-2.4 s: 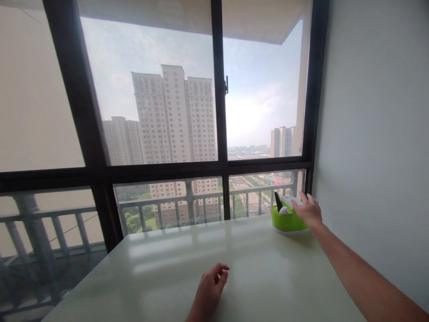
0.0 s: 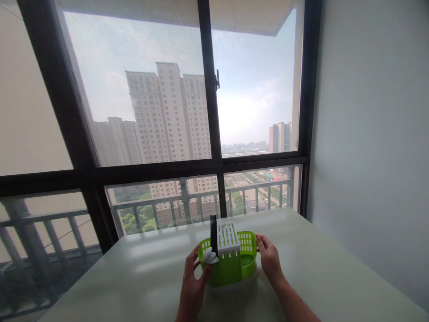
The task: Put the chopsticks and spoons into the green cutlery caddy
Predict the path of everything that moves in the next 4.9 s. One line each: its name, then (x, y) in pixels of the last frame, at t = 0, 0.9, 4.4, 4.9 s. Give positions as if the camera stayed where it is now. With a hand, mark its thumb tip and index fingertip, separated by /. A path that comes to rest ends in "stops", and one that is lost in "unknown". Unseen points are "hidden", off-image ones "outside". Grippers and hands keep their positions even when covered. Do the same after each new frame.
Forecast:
bunch of white spoons: (210, 257) (201, 250) (79, 317) (79, 317)
bunch of black chopsticks: (214, 234) (214, 234) (212, 241) (171, 264)
left hand: (208, 264)/(200, 247) (208, 248)/(205, 248) (220, 225)/(217, 226) unknown

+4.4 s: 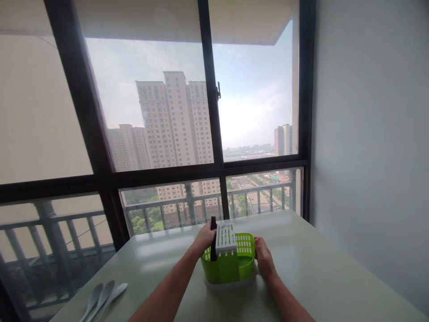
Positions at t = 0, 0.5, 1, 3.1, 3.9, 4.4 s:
green cutlery caddy: (229, 260) (229, 260) (229, 260) hidden (141, 239) (141, 239)
bunch of black chopsticks: (213, 240) (175, 261) (135, 283) (137, 289) stops
right hand: (257, 240)/(253, 243) (252, 243)/(251, 241) (251, 243)/(252, 241) (243, 251)/(242, 240) (239, 274)/(238, 256) (240, 273)/(238, 255)

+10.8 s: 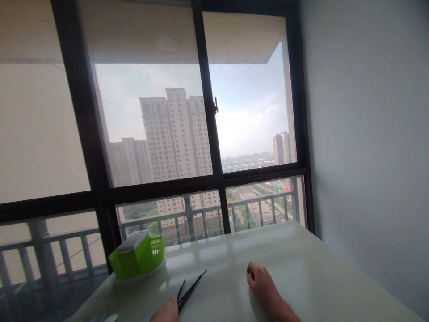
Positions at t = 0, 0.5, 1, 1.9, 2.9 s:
bunch of black chopsticks: hidden hidden (227, 274) (263, 281) (287, 281)
right hand: (251, 274)/(248, 277) (248, 276)/(246, 279) (236, 275)/(235, 280) (244, 279)/(245, 298) (286, 297)/(284, 293)

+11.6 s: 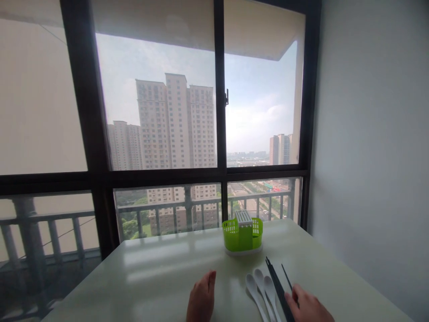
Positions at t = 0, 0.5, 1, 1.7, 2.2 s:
pair of black chopsticks: hidden hidden hidden (289, 276) (236, 269)
left hand: (214, 274)/(218, 284) (216, 275)/(218, 279) (217, 276)/(219, 280) (219, 276)/(220, 282) (230, 289)/(229, 281)
right hand: (291, 293)/(296, 306) (284, 291)/(287, 289) (286, 291)/(286, 287) (289, 273)/(288, 280) (237, 270)/(236, 268)

